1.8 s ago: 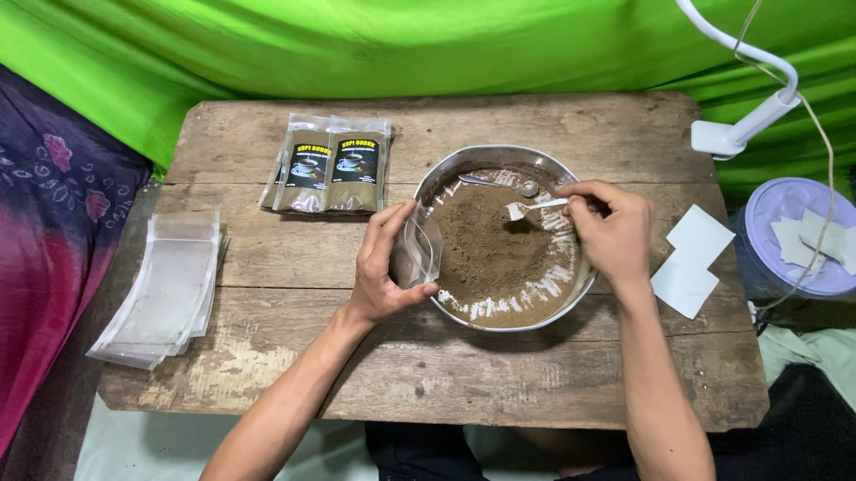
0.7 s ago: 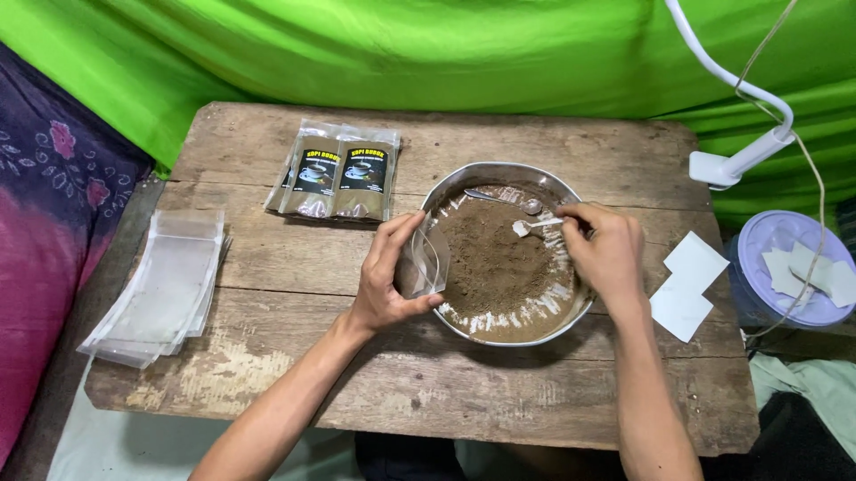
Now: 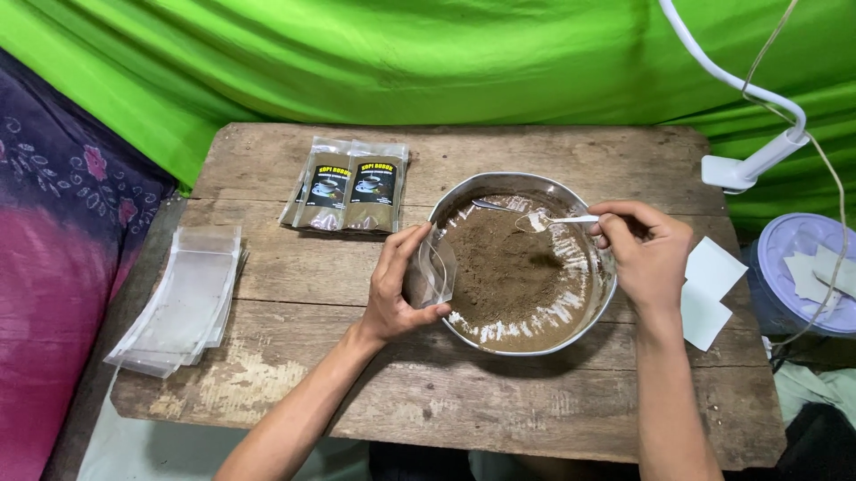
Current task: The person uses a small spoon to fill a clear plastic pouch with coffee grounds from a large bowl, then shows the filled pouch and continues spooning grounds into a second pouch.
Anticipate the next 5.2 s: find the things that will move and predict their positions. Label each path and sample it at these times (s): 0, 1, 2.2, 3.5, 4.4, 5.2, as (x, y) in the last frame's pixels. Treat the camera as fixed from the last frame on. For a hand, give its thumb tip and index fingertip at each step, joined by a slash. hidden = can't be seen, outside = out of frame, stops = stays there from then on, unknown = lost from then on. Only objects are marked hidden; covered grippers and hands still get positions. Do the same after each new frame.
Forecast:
small white plastic spoon: (556, 220) (565, 220) (476, 243) (559, 231) (532, 231) (557, 239)
right hand: (604, 218)/(591, 207) (605, 216)/(593, 212) (516, 258)/(503, 248) (594, 232)/(581, 229) (583, 230)/(564, 225) (587, 236)/(574, 234)

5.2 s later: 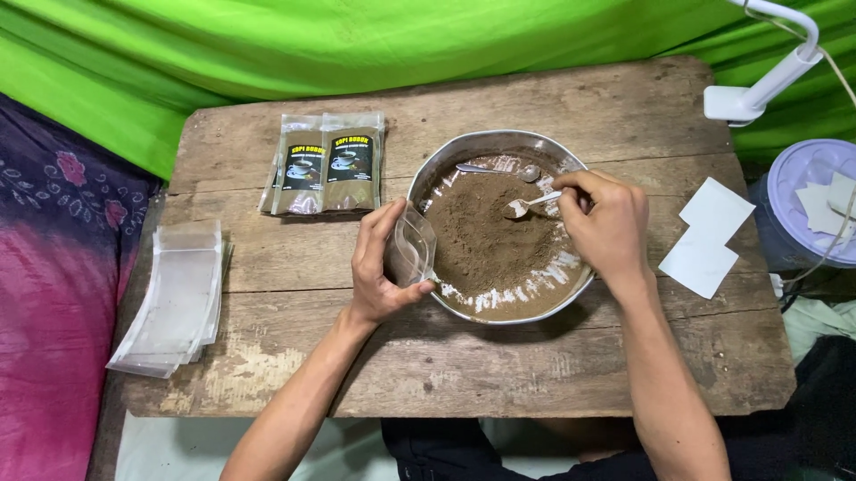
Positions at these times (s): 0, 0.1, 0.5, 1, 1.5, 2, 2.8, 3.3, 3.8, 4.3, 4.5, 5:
small white plastic spoon: (538, 202) (536, 201) (487, 204) (497, 180) (514, 184) (514, 191) stops
clear plastic zip pouch: (411, 249) (409, 249) (403, 248) (387, 244) (381, 239) (380, 239) (386, 240) (387, 240) (385, 243) (391, 244) stops
left hand: (443, 288)/(405, 201) (442, 287)/(404, 202) (432, 277)/(382, 202) (422, 271)/(360, 199) (404, 279)/(355, 193) (417, 272)/(363, 199) (417, 279)/(359, 192) (421, 275)/(379, 192) (418, 276)/(378, 195) (424, 279)/(384, 198) stops
right hand: (568, 195)/(555, 195) (570, 193)/(555, 190) (539, 189)/(524, 185) (551, 186)/(534, 176) (557, 183)/(543, 178) stops

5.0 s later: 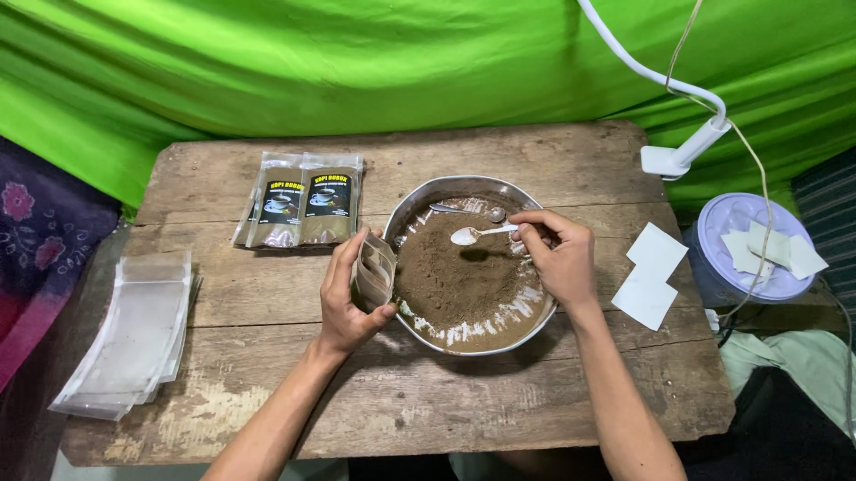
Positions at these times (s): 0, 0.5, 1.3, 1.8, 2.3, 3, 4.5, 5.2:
small white plastic spoon: (487, 231) (486, 233) (492, 245) (491, 237) (485, 231) (487, 210) (494, 230) (451, 224)
clear plastic zip pouch: (374, 273) (375, 274) (378, 274) (379, 272) (383, 271) (357, 272) (372, 272) (376, 273)
left hand: (404, 308)/(370, 230) (405, 307)/(372, 232) (407, 307)/(375, 231) (408, 307)/(375, 231) (412, 305)/(379, 231) (386, 306)/(351, 223) (403, 316)/(369, 230) (406, 306)/(368, 229)
right hand: (522, 226)/(511, 218) (522, 227)/(510, 218) (518, 239)/(507, 237) (524, 229)/(511, 223) (525, 221)/(513, 215) (540, 215)/(526, 205) (534, 227)/(520, 217) (501, 241)/(489, 227)

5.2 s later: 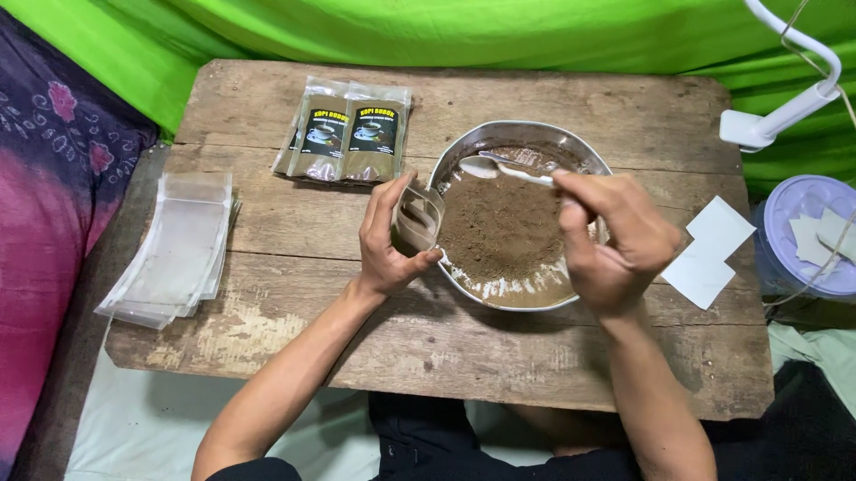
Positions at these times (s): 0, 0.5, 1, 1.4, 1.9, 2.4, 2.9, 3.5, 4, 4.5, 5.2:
small white plastic spoon: (511, 172) (549, 220) (556, 206) (494, 191) (501, 179) (549, 224) (552, 214) (476, 190) (536, 178) (538, 194) (486, 186)
left hand: (447, 258)/(413, 172) (437, 262)/(407, 159) (438, 259)/(411, 166) (447, 258)/(413, 170) (439, 268)/(393, 157) (434, 261)/(405, 160) (442, 261)/(410, 169) (450, 261)/(418, 171) (436, 262)/(402, 158) (440, 255)/(403, 161) (455, 261)/(421, 171)
right hand: (567, 197)/(554, 180) (583, 217)/(569, 216) (597, 203)/(583, 198) (551, 188)/(536, 176) (555, 219)/(546, 195) (582, 218)/(569, 217) (596, 212)/(580, 204) (528, 220)/(518, 200) (581, 178)/(565, 171) (574, 195)/(558, 191) (545, 195)/(527, 185)

